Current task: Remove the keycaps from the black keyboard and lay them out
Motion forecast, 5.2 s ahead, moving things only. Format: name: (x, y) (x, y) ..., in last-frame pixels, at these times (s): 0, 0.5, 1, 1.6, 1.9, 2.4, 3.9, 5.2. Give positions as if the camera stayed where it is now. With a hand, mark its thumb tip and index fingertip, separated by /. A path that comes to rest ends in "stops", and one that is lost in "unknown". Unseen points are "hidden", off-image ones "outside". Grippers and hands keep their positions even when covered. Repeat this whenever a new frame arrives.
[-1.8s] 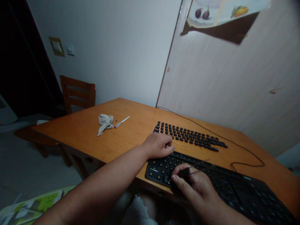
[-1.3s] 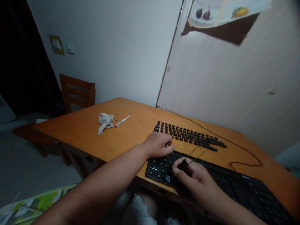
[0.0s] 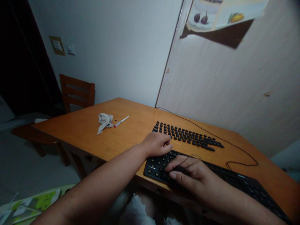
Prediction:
wire keycap puller with black handle: (180, 169) (179, 166) (179, 166) (177, 168) (178, 168) (179, 168) (171, 170) (182, 139)
small black keycap: (165, 176) (165, 176) (165, 176) (166, 179) (166, 179) (164, 177) (158, 173) (171, 134)
left hand: (171, 147)/(166, 147) (172, 147)/(167, 147) (172, 147)/(167, 147) (172, 147)/(167, 147) (172, 147)/(167, 147) (171, 148)/(167, 147) (171, 146)/(167, 147) (171, 135)/(168, 132)
right hand: (173, 173)/(168, 172) (171, 173)/(172, 171) (171, 173)/(173, 169) (170, 173)/(170, 172) (169, 173)/(169, 172) (170, 173)/(170, 175) (166, 172)/(164, 173) (174, 140)/(172, 134)

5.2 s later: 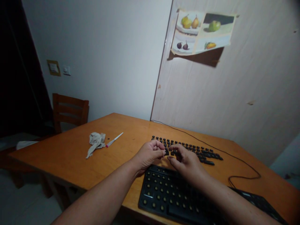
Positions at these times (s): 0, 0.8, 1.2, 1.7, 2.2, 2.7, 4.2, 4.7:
wire keycap puller with black handle: (179, 156) (178, 156) (179, 153) (173, 154) (170, 154) (170, 155) (183, 144) (205, 159)
left hand: (167, 153)/(164, 150) (167, 155)/(165, 148) (163, 148)/(160, 143) (154, 140)/(152, 140) (154, 141)/(153, 140) (154, 141)/(153, 140) (157, 144)/(156, 145) (158, 148)/(158, 149)
right hand: (171, 158)/(168, 151) (171, 159)/(168, 154) (173, 155)/(170, 152) (168, 157)/(167, 156) (166, 158)/(166, 156) (166, 158)/(166, 156) (179, 145)/(177, 153) (196, 161)/(188, 161)

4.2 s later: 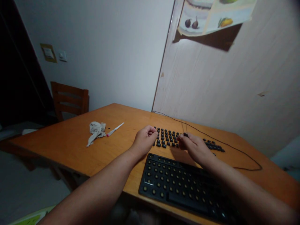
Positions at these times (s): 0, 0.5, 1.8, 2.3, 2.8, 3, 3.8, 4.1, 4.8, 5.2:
wire keycap puller with black handle: (186, 135) (208, 151) (192, 187) (189, 187) (189, 188) (190, 191) (199, 189) (203, 184) (208, 188) (219, 185)
left hand: (158, 135)/(157, 135) (159, 139)/(159, 140) (162, 144)/(162, 144) (163, 146)/(163, 146) (165, 148)/(165, 148) (165, 148)/(165, 148) (168, 153)/(165, 154) (170, 152)/(169, 153) (181, 191)/(182, 187) (199, 188)/(195, 185)
right hand: (181, 136)/(178, 144) (199, 152)/(189, 152) (184, 196)/(184, 185) (183, 194)/(182, 187) (182, 195)/(180, 190) (183, 199)/(180, 193) (190, 195)/(185, 194) (194, 191)/(188, 189) (196, 192)/(190, 188) (206, 188)/(202, 190)

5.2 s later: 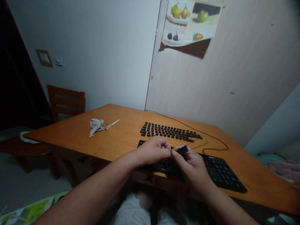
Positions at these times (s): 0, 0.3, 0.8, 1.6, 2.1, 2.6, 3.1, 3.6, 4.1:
wire keycap puller with black handle: (182, 150) (194, 145) (200, 151) (200, 150) (200, 151) (200, 150) (192, 151) (186, 166) (188, 167)
left hand: (171, 154)/(169, 154) (170, 152)/(171, 152) (171, 152)/(172, 152) (171, 157)/(169, 155) (158, 166)/(158, 164) (159, 167)/(159, 165) (158, 165)/(156, 164) (157, 168)/(156, 166) (157, 164)/(155, 166)
right hand: (174, 153)/(172, 155) (186, 146)/(184, 150) (192, 150)/(189, 155) (191, 150)/(189, 155) (192, 150)/(189, 154) (192, 149)/(190, 154) (188, 157)/(184, 154) (180, 173)/(178, 170) (179, 170)/(179, 173)

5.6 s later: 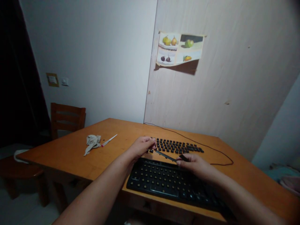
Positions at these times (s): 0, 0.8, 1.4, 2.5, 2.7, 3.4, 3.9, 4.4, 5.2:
wire keycap puller with black handle: (184, 157) (180, 153) (178, 154) (177, 155) (178, 154) (183, 149) (192, 141) (210, 151) (200, 181)
left hand: (157, 139)/(156, 145) (144, 132)/(143, 136) (146, 133)/(144, 139) (147, 134)/(145, 139) (147, 134)/(145, 139) (147, 134)/(145, 139) (148, 134)/(146, 139) (155, 139)/(153, 143) (170, 159)/(167, 162)
right hand: (178, 163)/(178, 166) (175, 157)/(176, 160) (173, 157)/(175, 160) (173, 157)/(172, 155) (174, 157)/(172, 155) (175, 150)/(176, 152) (190, 142)/(190, 149) (206, 152)/(200, 153) (194, 186)/(192, 182)

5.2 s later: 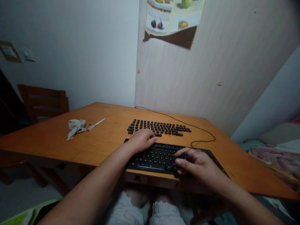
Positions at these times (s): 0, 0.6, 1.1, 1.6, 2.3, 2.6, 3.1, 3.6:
wire keycap puller with black handle: (183, 156) (179, 159) (178, 158) (178, 160) (184, 156) (187, 154) (188, 147) (173, 144)
small black keycap: (169, 167) (169, 167) (169, 167) (168, 167) (173, 164) (175, 157) (177, 154) (162, 142)
left hand: (158, 139)/(155, 142) (158, 141)/(154, 144) (158, 142)/(153, 145) (158, 142)/(154, 145) (158, 144)/(155, 145) (156, 142)/(156, 143) (155, 156)/(160, 155) (161, 141)/(161, 140)
right hand: (177, 161)/(177, 157) (174, 163)/(173, 161) (172, 162)/(170, 163) (173, 165)/(171, 163) (178, 160)/(177, 160) (180, 155)/(178, 155) (184, 150)/(180, 151) (167, 147)/(162, 139)

